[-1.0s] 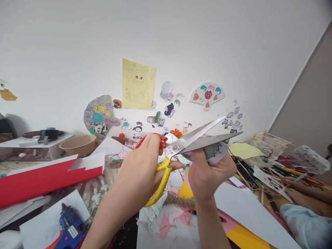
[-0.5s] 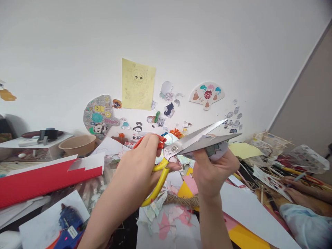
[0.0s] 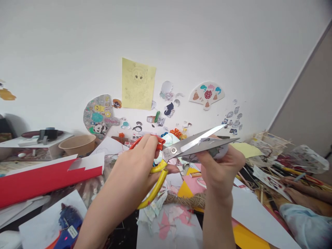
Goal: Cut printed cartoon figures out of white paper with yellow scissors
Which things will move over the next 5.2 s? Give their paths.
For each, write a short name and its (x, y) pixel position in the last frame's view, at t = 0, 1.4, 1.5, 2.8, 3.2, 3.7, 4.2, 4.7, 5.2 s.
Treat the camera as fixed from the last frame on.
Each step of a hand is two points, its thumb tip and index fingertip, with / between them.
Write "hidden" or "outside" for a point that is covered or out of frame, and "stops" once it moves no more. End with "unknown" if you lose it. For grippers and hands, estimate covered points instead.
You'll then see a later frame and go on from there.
scissors with yellow and red handles: (173, 151) (172, 149) (173, 149) (174, 147) (174, 148) (175, 148) (175, 150) (174, 151) (156, 136)
white paper with green cartoon figure: (212, 149) (205, 149) (205, 150) (202, 151) (199, 150) (201, 150) (203, 149) (204, 152) (200, 154)
left hand: (170, 163)/(155, 158) (166, 160)/(157, 153) (168, 160)/(158, 154) (166, 163)/(160, 153) (170, 160)/(160, 154) (172, 158)/(158, 156) (170, 162)/(157, 157) (172, 159)/(155, 158) (161, 142)/(146, 137)
right hand: (195, 145)/(196, 152) (198, 142)/(197, 149) (198, 142)/(198, 149) (197, 142)/(197, 147) (195, 144)/(197, 144) (195, 144)/(198, 144) (198, 144)/(198, 147) (201, 143)/(201, 149) (198, 142)/(201, 151)

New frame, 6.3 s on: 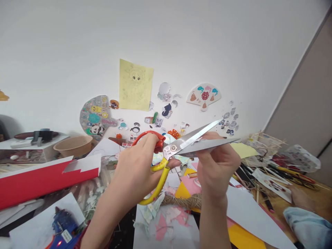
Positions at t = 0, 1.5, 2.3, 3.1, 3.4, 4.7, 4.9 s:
scissors with yellow and red handles: (173, 149) (152, 140) (174, 144) (174, 145) (173, 146) (150, 140) (151, 137)
white paper with green cartoon figure: (202, 147) (207, 142) (202, 144) (200, 146) (199, 146) (198, 142) (196, 144)
left hand: (171, 157)/(157, 153) (141, 142)/(144, 138) (167, 153)/(160, 149) (170, 156)/(160, 156) (169, 156)/(159, 156) (142, 140)/(145, 137) (144, 141)/(142, 133)
right hand: (196, 142)/(198, 143) (213, 131)/(213, 140) (201, 136)/(202, 134) (200, 137)/(199, 145) (198, 137)/(197, 144) (201, 131)/(202, 139) (194, 132)/(195, 135)

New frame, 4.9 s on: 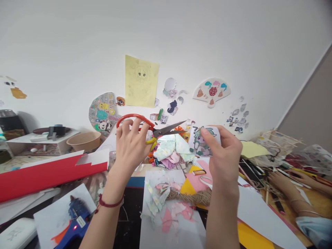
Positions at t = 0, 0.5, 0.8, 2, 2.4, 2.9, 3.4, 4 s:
scissors with yellow and red handles: (157, 133) (158, 140) (167, 151) (164, 132) (166, 131) (157, 125) (160, 131) (141, 120)
white paper with green cartoon figure: (203, 141) (210, 142) (210, 142) (186, 149) (186, 151) (183, 151) (178, 155) (175, 140)
left hand: (150, 137)/(148, 129) (148, 139)/(153, 134) (156, 144)/(160, 144) (182, 147)/(165, 145) (181, 149)/(166, 144) (174, 140)/(161, 140) (176, 145)/(159, 141) (160, 131)/(148, 132)
right hand: (201, 129)/(203, 131) (210, 128)/(212, 132) (210, 128)/(212, 131) (183, 140)/(186, 139) (201, 129)/(201, 135) (178, 144)/(184, 154) (171, 150)/(176, 155) (174, 140)/(178, 143)

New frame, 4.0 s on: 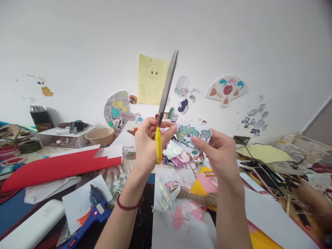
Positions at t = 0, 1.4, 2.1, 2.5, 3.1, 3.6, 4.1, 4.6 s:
scissors with yellow and red handles: (160, 118) (200, 139) (202, 139) (201, 139) (202, 139) (199, 140) (199, 143) (201, 141)
white paper with green cartoon figure: (193, 138) (253, 132) (249, 135) (248, 136) (248, 137) (258, 134) (269, 127) (271, 130)
left hand: (179, 128)/(166, 129) (203, 151)/(194, 141) (211, 152)/(195, 140) (210, 151)/(195, 141) (208, 151)/(194, 144) (198, 152)/(189, 144) (203, 155)/(189, 153) (197, 157)/(189, 141)
right hand: (192, 138)/(195, 142) (227, 129)/(239, 113) (224, 129)/(223, 117) (223, 129)/(215, 118) (224, 130)/(218, 117) (226, 133)/(241, 122) (231, 136)/(239, 137) (224, 135)/(233, 140)

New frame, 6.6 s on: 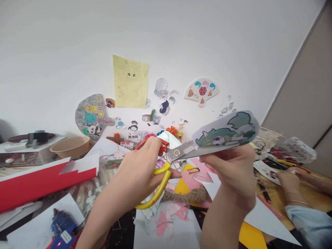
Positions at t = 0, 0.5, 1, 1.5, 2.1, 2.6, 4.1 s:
scissors with yellow and red handles: (176, 154) (176, 154) (174, 151) (169, 144) (135, 132) (149, 127) (166, 138)
white paper with green cartoon figure: (226, 133) (225, 133) (222, 130) (212, 124) (196, 130) (179, 135) (197, 135)
left hand: (172, 167)/(161, 156) (169, 167)/(160, 157) (167, 165)/(158, 155) (163, 160)/(156, 146) (164, 136)/(151, 137) (158, 138)/(145, 136) (170, 147)/(153, 139)
right hand: (195, 153)/(203, 147) (195, 152)/(203, 147) (198, 146)/(203, 142) (204, 135)/(206, 135) (183, 132)/(189, 125) (172, 131)/(174, 135) (190, 128)/(191, 139)

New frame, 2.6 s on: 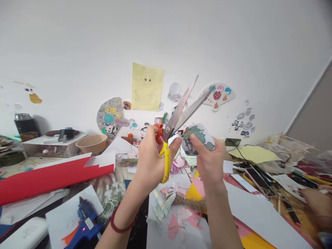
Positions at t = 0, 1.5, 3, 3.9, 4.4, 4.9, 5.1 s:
scissors with yellow and red handles: (169, 130) (183, 141) (184, 141) (181, 142) stops
white paper with green cartoon figure: (198, 139) (217, 140) (218, 142) (215, 146) (213, 144) stops
left hand: (178, 140)/(165, 138) (187, 150)/(170, 141) (184, 151)/(171, 144) (184, 150)/(167, 144) (186, 150)/(167, 146) (182, 149)/(166, 143) (181, 149)/(166, 141)
right hand: (191, 135)/(192, 138) (210, 133)/(210, 144) (212, 132)/(211, 135) (208, 138)/(210, 148) (204, 138)/(204, 145) (205, 137)/(204, 142) (205, 138)/(203, 141)

